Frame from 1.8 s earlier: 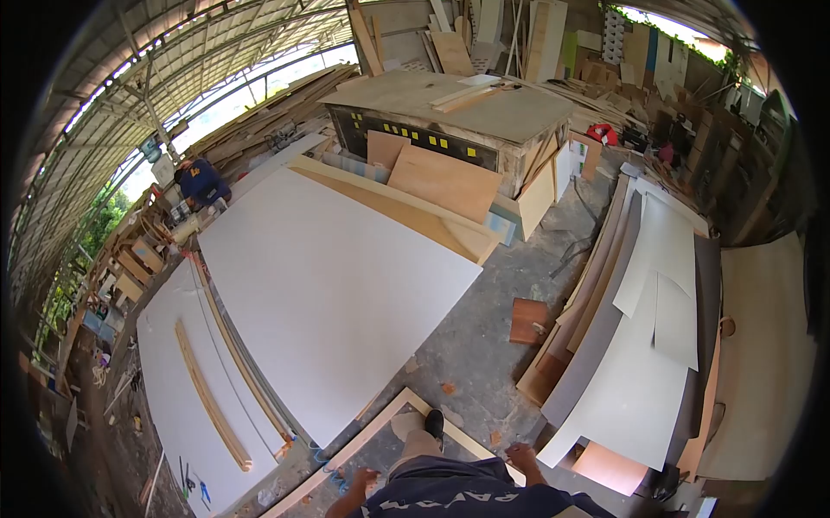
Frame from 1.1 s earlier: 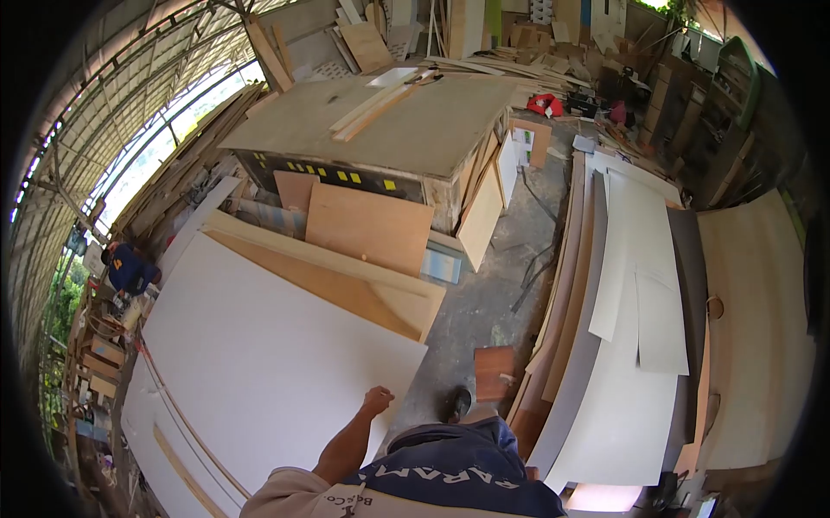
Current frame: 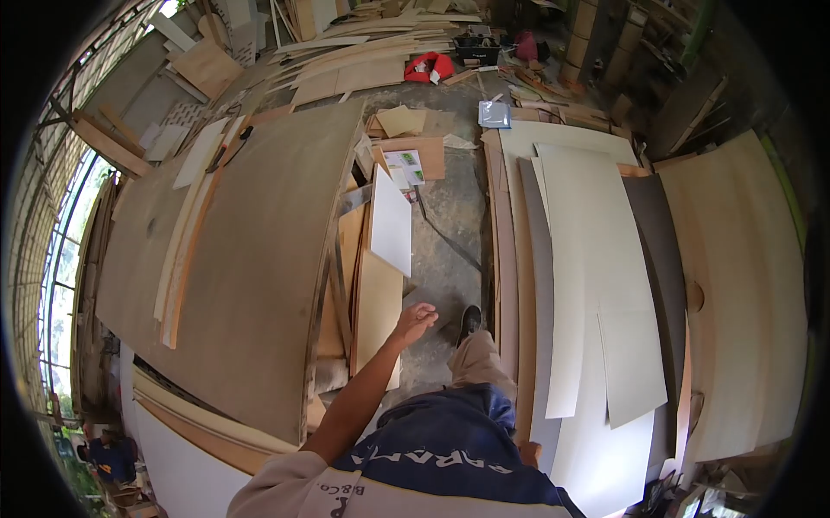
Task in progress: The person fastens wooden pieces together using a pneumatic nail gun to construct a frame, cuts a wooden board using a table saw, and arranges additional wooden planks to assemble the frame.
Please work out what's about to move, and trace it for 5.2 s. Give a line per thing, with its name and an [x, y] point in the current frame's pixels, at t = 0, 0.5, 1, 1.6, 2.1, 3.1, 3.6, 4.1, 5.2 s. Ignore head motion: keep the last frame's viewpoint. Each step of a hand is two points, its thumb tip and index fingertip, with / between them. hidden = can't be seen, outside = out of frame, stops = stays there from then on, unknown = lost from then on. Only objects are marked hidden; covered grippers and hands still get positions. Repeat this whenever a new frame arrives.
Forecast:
small white rectangular board: [200, 153] [200, 153] [200, 153] [200, 153] [200, 153] [200, 153] [200, 156] [200, 160] [180, 170]
left hand: [435, 315]/[432, 311] [416, 243]/[412, 247] [433, 193]/[430, 198] [416, 110]/[416, 115] [353, 90]/[356, 93] [237, 123]/[238, 123] [221, 143]/[225, 153] [225, 136]/[228, 141] [194, 147]/[201, 147]
right hand: [521, 438]/[519, 443] [557, 239]/[554, 245] [521, 122]/[521, 127] [487, 75]/[490, 77] [392, 32]/[392, 33] [270, 84]/[271, 85] [202, 124]/[204, 125] [177, 158]/[179, 158] [146, 189]/[150, 189]

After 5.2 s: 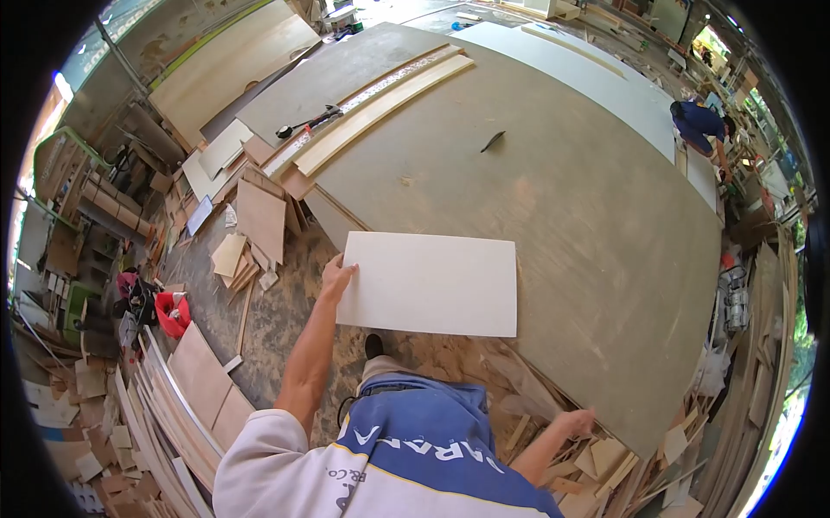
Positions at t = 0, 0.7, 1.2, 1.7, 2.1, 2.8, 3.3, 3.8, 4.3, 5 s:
small white rectangular board: [429, 284] [418, 229] [398, 208] [403, 197] [403, 197] [403, 197] [403, 197] [403, 197] [403, 197] [415, 230]
pair of pale wooden planks: [383, 110] [383, 110] [376, 120] [388, 120] [386, 122] [386, 117] [393, 120] [398, 110] [426, 162] [438, 179]
left hand: [357, 264]/[347, 256] [373, 192]/[372, 186] [311, 171]/[302, 173] [317, 163]/[300, 169] [319, 174]/[299, 157] [310, 165]/[299, 157] [308, 170]/[309, 157] [320, 163]/[319, 132] [332, 147]/[358, 120] [352, 150]/[383, 134]
right hand: [592, 409]/[583, 414] [463, 301]/[461, 302] [424, 208]/[425, 233] [361, 136]/[369, 143] [359, 133]/[374, 144] [347, 122]/[352, 128] [357, 136]/[366, 141] [336, 131]/[343, 131] [375, 136]/[390, 142] [393, 257]/[399, 263]

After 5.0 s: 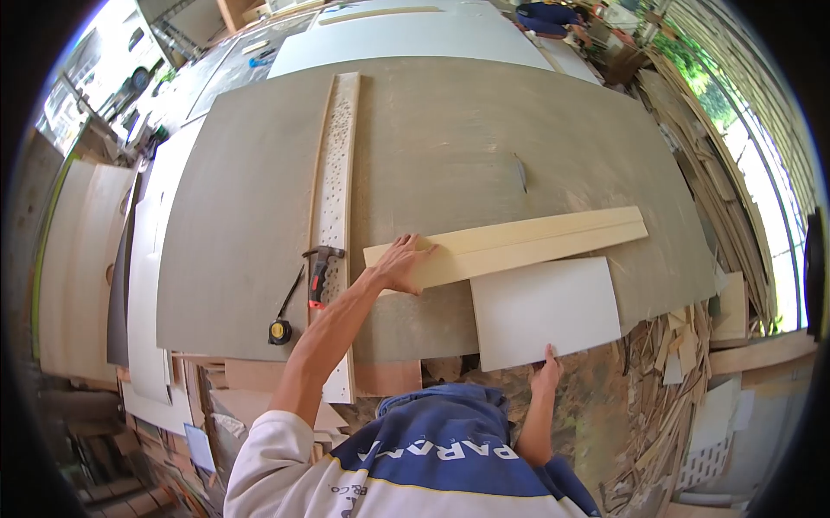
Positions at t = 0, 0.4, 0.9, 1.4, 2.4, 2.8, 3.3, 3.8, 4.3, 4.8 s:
small white rectangular board: [545, 312] [534, 346] [494, 336] [450, 340] [452, 329] [452, 329] [452, 329] [442, 328] [446, 327] [441, 303]
pair of pale wooden planks: [506, 247] [498, 243] [500, 250] [503, 249] [511, 252] [524, 251] [512, 252] [495, 253] [490, 248] [488, 220]
left hand: [415, 291]/[438, 246] [408, 285]/[432, 243] [388, 289]/[420, 245] [440, 262]/[440, 218] [447, 249]/[439, 229] [443, 248]/[436, 230] [448, 247]/[438, 230] [449, 248]/[440, 230] [448, 244]/[440, 226] [445, 217]/[438, 201]
right hand: [550, 346]/[547, 345] [542, 383]/[541, 378] [482, 383]/[483, 377] [434, 389]/[434, 386] [544, 328]/[538, 336] [635, 253]/[646, 256] [630, 244]/[643, 243] [443, 381]/[450, 347] [429, 382]/[438, 345] [423, 353]/[434, 310]

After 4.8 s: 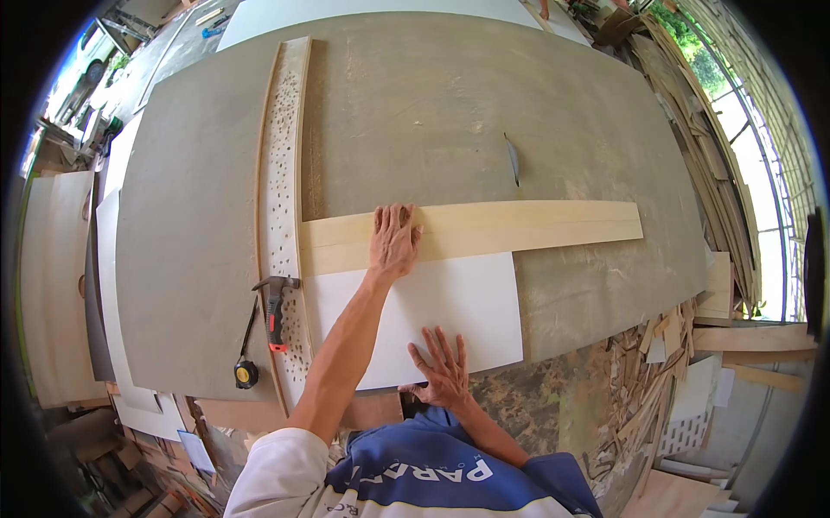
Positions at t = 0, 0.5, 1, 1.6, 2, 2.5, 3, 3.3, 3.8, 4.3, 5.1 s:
small white rectangular board: [418, 320] [415, 303] [415, 291] [414, 276] [415, 267] [414, 257] [417, 251] [414, 245] [413, 229] [413, 214] [423, 180]
pair of pale wooden planks: [473, 229] [457, 209] [461, 199] [461, 185] [461, 178] [464, 173] [469, 167] [473, 166] [474, 159] [420, 142] [415, 118]
left hand: [419, 227]/[410, 204] [416, 207]/[407, 186] [415, 196]/[406, 175] [412, 183]/[404, 163] [412, 176]/[404, 157] [410, 170]/[403, 151] [410, 165]/[402, 146] [409, 160]/[402, 142] [408, 156]/[402, 138] [404, 136]/[398, 117] [409, 129]/[392, 104]
right hand: [402, 391]/[411, 345] [402, 372]/[406, 326] unknown

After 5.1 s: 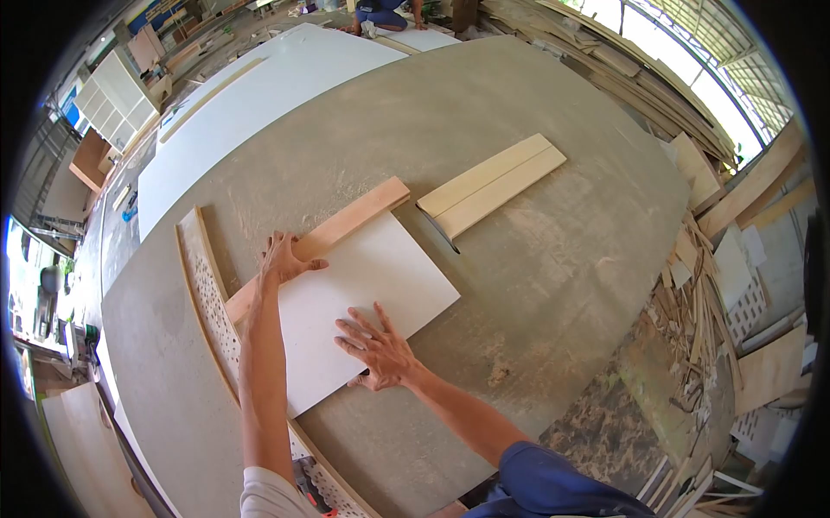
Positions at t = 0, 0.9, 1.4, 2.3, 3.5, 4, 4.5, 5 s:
small white rectangular board: [359, 306] [346, 311] [340, 315] stops
pair of pale wooden planks: [320, 243] [219, 376] outside [633, 516] [668, 492] outside outside hidden
left hand: [321, 261]/[293, 242] [264, 421]/[244, 416] outside [646, 494]/[630, 506] [675, 469]/[663, 482] outside outside unknown
right hand: [353, 386]/[339, 339] [355, 379]/[345, 342] [552, 399]/[545, 388] [668, 211]/[663, 213] [646, 260]/[640, 266] outside outside outside

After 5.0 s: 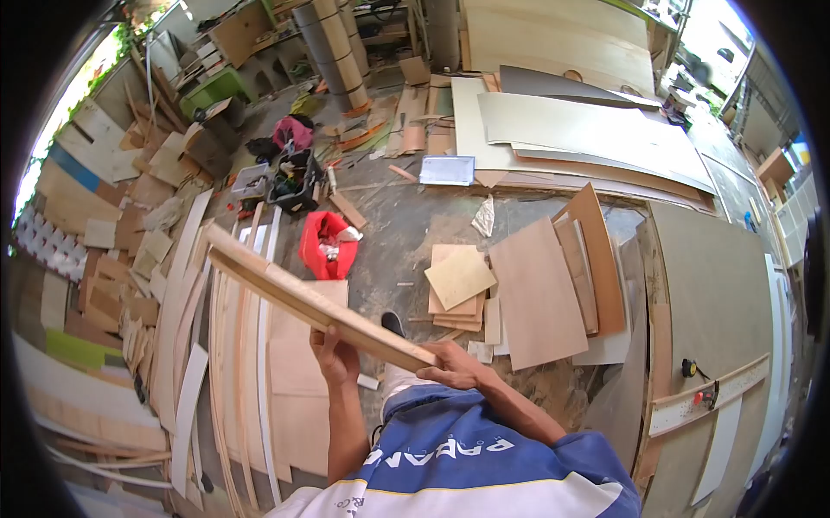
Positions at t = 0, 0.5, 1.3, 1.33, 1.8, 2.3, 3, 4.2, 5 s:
pair of pale wooden planks: [318, 304] [339, 137] [519, 68] [526, 65] [597, 84] [669, 109] [723, 136] [769, 176] [780, 185]
left hand: [332, 325]/[330, 313] [342, 141]/[351, 135] [520, 67]/[521, 70] [527, 65]/[528, 67] [598, 82]/[599, 86] [670, 106]/[671, 112] [724, 130]/[723, 135] [770, 175]/[769, 177] [781, 183]/[779, 183]
right hand: [421, 373]/[416, 353] [381, 196]/[402, 185] [522, 107]/[542, 113] [528, 104]/[548, 110] [589, 106]/[607, 119] [656, 124]/[669, 137] [721, 153]/[727, 163] [768, 190]/[771, 196] [781, 198]/[782, 202]

